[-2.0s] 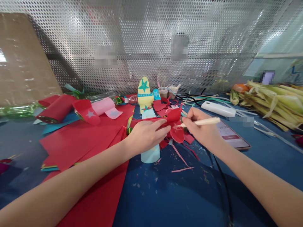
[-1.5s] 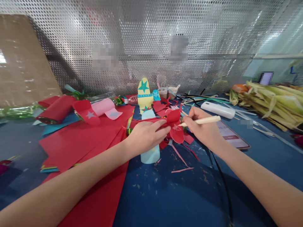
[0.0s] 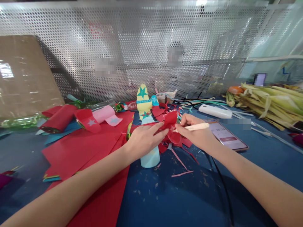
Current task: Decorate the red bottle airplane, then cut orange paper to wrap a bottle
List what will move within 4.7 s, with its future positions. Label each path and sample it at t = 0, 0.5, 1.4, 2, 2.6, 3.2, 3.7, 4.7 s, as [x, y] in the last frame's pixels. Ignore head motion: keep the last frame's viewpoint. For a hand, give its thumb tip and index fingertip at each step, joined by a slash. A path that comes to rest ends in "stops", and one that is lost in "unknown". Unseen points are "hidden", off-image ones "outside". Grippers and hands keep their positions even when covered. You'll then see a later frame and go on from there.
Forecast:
cream marker pen: [193, 127] [192, 128] [193, 128] [192, 128] [200, 122] [196, 124] stops
right hand: [176, 126]/[185, 129] [176, 127]/[184, 130] [177, 126]/[185, 129] [177, 127]/[184, 130] [183, 121]/[191, 126] [180, 122]/[187, 127] stops

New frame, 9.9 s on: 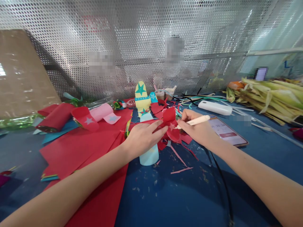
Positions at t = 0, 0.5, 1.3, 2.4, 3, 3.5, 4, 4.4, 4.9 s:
red bottle airplane with light blue wings: [159, 126] [159, 126] [159, 126] [159, 126] [159, 126] [159, 130] [160, 134] [158, 133] [150, 125]
cream marker pen: [194, 122] [194, 122] [194, 121] [194, 121] [195, 121] [202, 115] [202, 116] [200, 117] [193, 120]
left hand: [161, 134]/[166, 129] [161, 134]/[165, 128] [161, 133]/[166, 128] [161, 134]/[166, 129] [161, 134]/[166, 129] [165, 145]/[167, 140] [161, 140]/[163, 124] [160, 140]/[163, 124] [153, 127]/[151, 115]
right hand: [178, 122]/[186, 125] [179, 122]/[186, 124] [179, 121]/[186, 125] [179, 121]/[186, 125] [180, 121]/[188, 124] [188, 104]/[188, 110] [186, 105]/[184, 112] [184, 107]/[183, 113] [178, 113]/[181, 117]

